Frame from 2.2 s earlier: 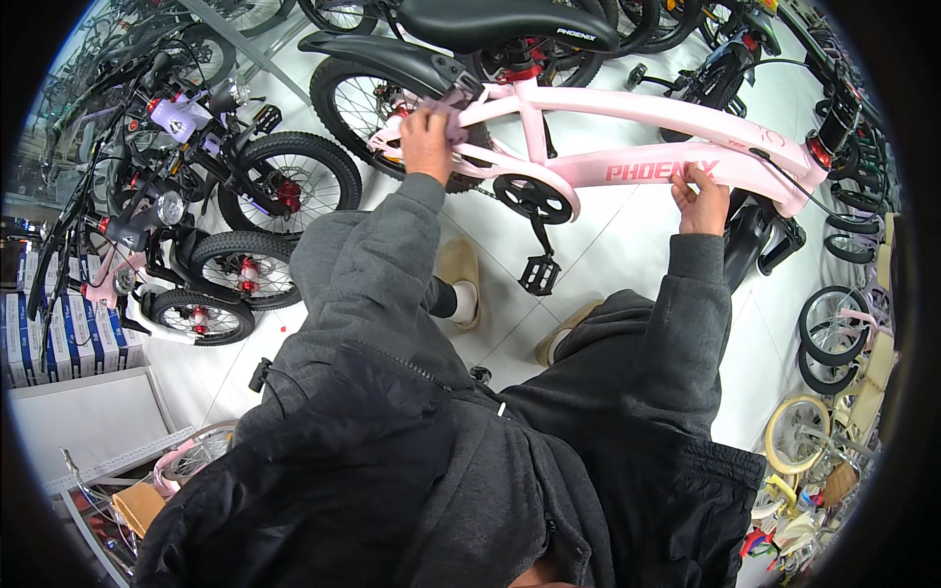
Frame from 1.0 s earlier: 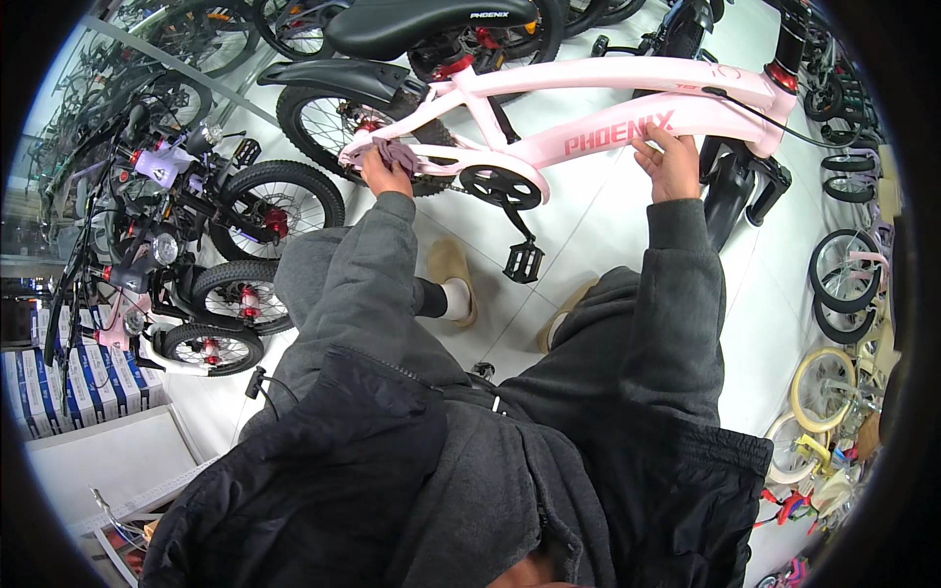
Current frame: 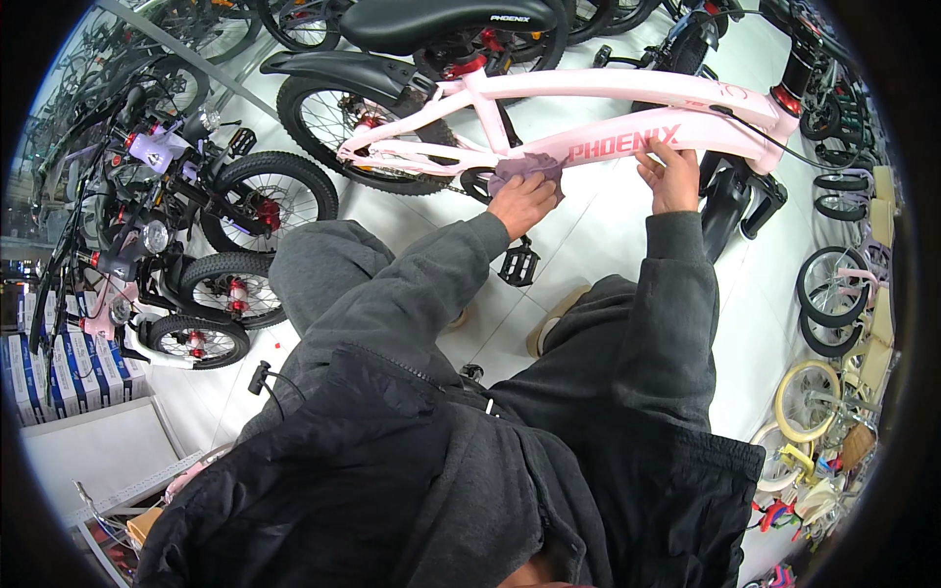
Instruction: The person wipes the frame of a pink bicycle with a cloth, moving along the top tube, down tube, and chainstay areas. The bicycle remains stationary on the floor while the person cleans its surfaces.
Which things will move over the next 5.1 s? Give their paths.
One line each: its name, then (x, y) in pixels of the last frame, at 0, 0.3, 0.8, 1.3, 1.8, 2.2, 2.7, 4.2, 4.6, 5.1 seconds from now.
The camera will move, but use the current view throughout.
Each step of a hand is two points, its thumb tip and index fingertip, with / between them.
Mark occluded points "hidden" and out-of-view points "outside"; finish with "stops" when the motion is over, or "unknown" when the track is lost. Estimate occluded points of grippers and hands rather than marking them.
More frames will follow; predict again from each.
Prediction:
purple cleaning cloth: (526, 173) (427, 150) (359, 159) (430, 181) (454, 193) (419, 181) (327, 128) (456, 152) (524, 171) (486, 159)
left hand: (540, 207)/(550, 196) (431, 169)/(437, 148) (349, 159)/(341, 155) (429, 186)/(419, 166) (448, 195)/(453, 172) (409, 182)/(404, 163) (333, 133)/(326, 120) (459, 172)/(463, 146) (535, 204)/(549, 192) (473, 174)/(490, 155)

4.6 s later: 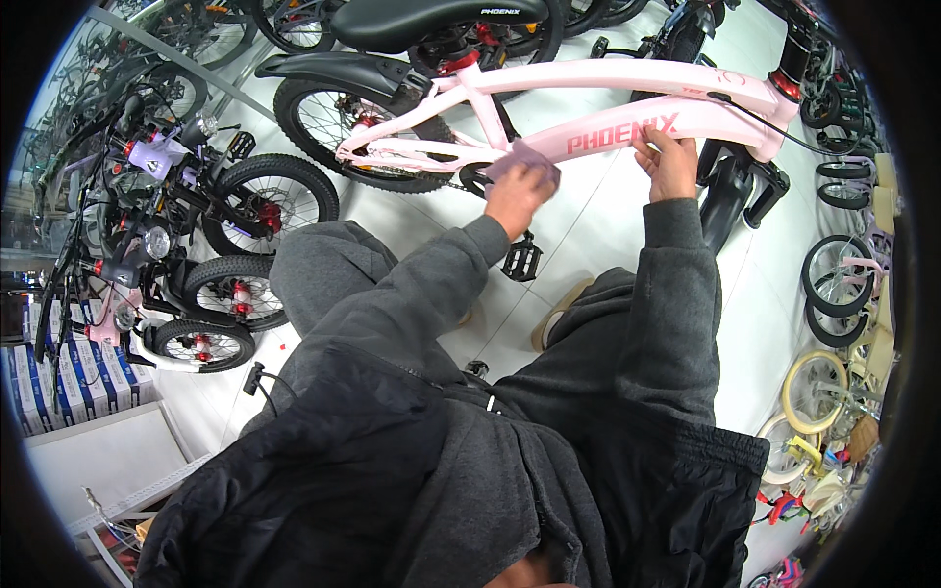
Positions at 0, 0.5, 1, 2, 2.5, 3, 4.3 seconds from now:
purple cleaning cloth: (523, 165) (485, 154) (419, 149) (479, 217) (492, 215) (494, 226) (496, 191)
left hand: (535, 198)/(549, 185) (472, 170)/(489, 150) (424, 170)/(417, 144) (473, 216)/(470, 204) (482, 205)/(487, 198) (480, 213)/(492, 203) (501, 200)/(496, 180)

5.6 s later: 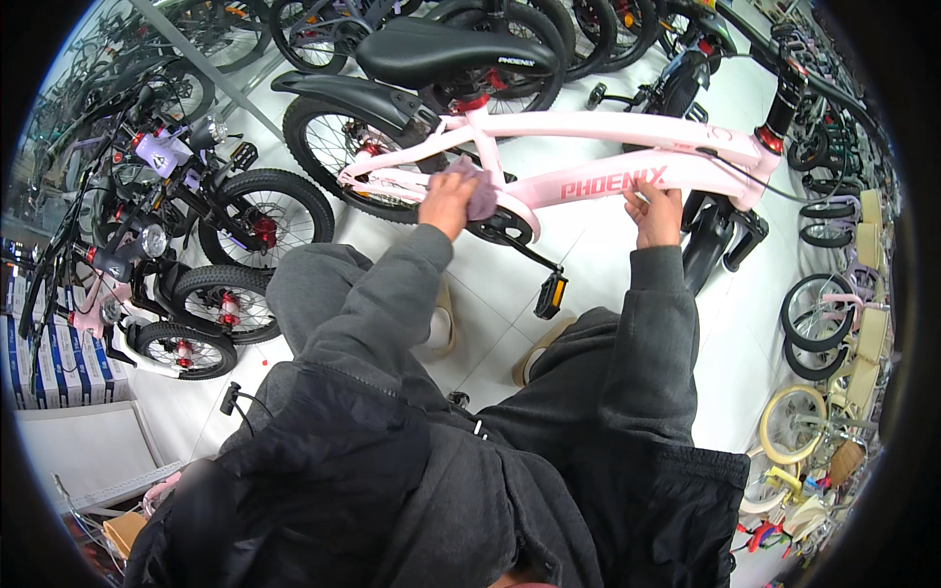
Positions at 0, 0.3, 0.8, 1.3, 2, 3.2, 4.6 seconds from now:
purple cleaning cloth: (470, 190) (414, 186) (363, 161) (415, 153) (538, 114) (497, 135) (654, 173)
left hand: (461, 197)/(475, 180) (400, 189)/(407, 174) (359, 168)/(353, 155) (419, 172)/(410, 151) (526, 115)/(536, 98) (482, 160)/(500, 140) (643, 188)/(661, 172)
right hand: (640, 183)/(650, 173) (640, 183)/(650, 172) (640, 181)/(649, 173) (637, 181)/(649, 173) (634, 182)/(645, 171) (636, 187)/(643, 174) (641, 202)/(649, 169)

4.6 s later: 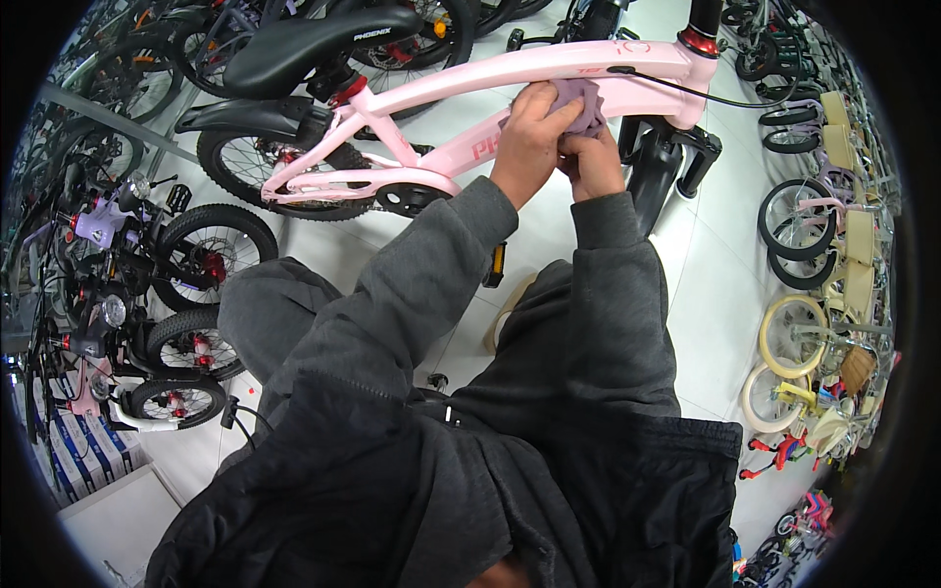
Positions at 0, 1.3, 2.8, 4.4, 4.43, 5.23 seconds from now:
purple cleaning cloth: (570, 107) (402, 164) (346, 181) (336, 133) (340, 134) (409, 82)
left hand: (562, 127)/(578, 104) (401, 183)/(413, 167) (343, 203)/(343, 179) (351, 155)/(345, 127) (356, 155)/(349, 127) (387, 102)/(394, 74)

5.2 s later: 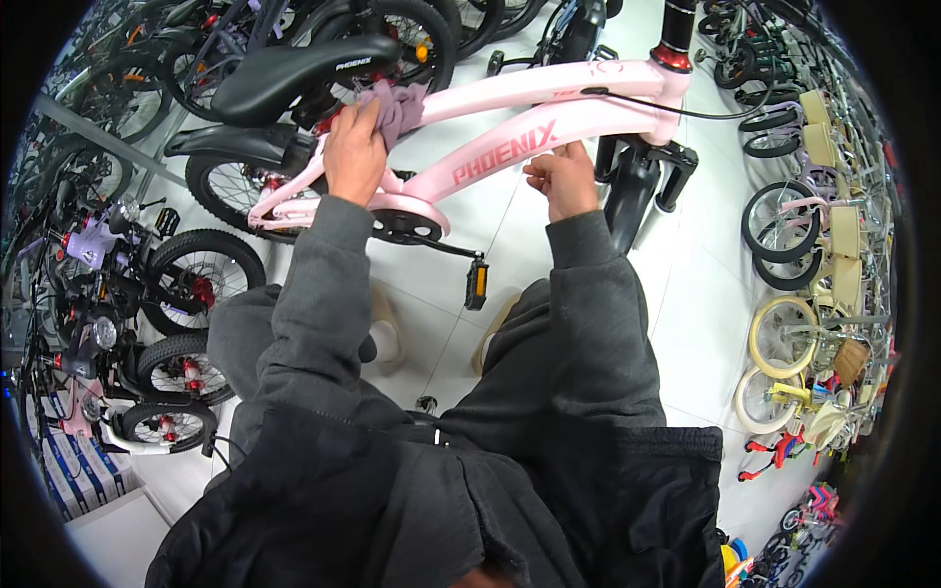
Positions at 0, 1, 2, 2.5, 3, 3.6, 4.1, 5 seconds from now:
purple cleaning cloth: (391, 109) (613, 54) (321, 160) (310, 173) (375, 194) (424, 170) (545, 125) (504, 146)
left hand: (370, 129)/(377, 102) (660, 102)/(659, 78) (321, 189)/(329, 168) (316, 202)/(310, 176) (377, 220)/(385, 195) (411, 182)/(414, 160) (536, 154)/(543, 119) (506, 177)/(513, 166)
right hand: (535, 158)/(544, 131) (549, 141)/(558, 120) (543, 162)/(551, 131) (541, 154)/(552, 132) (541, 154)/(552, 132) (540, 159)/(549, 131) (542, 159)/(550, 129) (545, 166)/(552, 128)

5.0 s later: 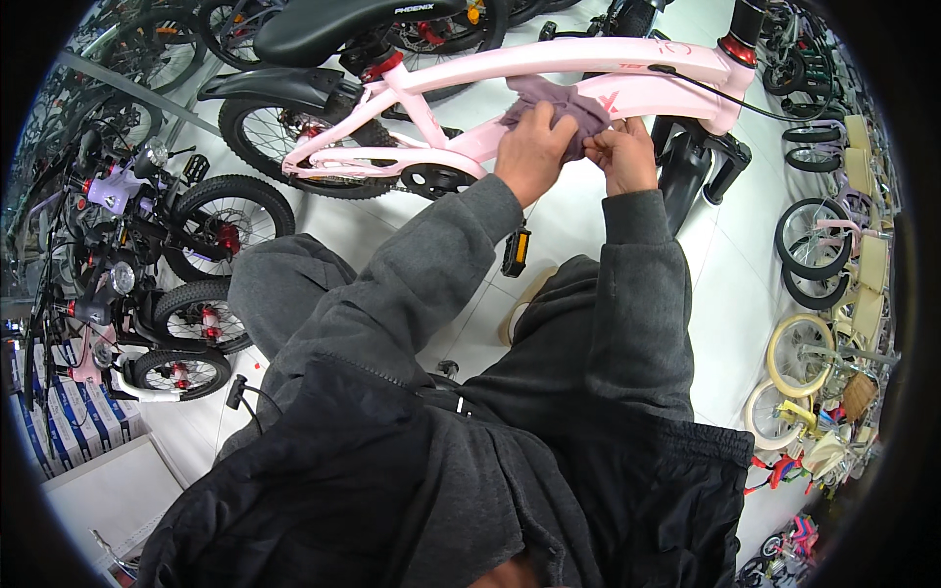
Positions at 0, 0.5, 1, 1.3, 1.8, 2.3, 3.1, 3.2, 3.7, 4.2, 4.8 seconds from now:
purple cleaning cloth: (559, 113) (509, 130) (481, 138) (456, 136) (359, 106) (385, 115) (436, 107) (437, 107) (468, 144) (367, 149) (389, 148)
left hand: (558, 144)/(566, 134) (507, 143)/(501, 118) (476, 154)/(472, 121) (449, 141)/(439, 121) (365, 121)/(350, 99) (387, 142)/(389, 124) (438, 121)/(447, 105) (441, 125)/(448, 110) (463, 161)/(476, 149) (354, 171)/(364, 158) (381, 159)/(383, 143)
right hand: (599, 139)/(608, 101) (599, 136)/(606, 101) (597, 133)/(607, 102) (599, 134)/(606, 102) (598, 129)/(606, 105) (598, 127)/(607, 104) (600, 130)/(610, 103) (599, 131)/(609, 105) (599, 127)/(606, 104) (603, 125)/(609, 105) (603, 119)/(610, 104)

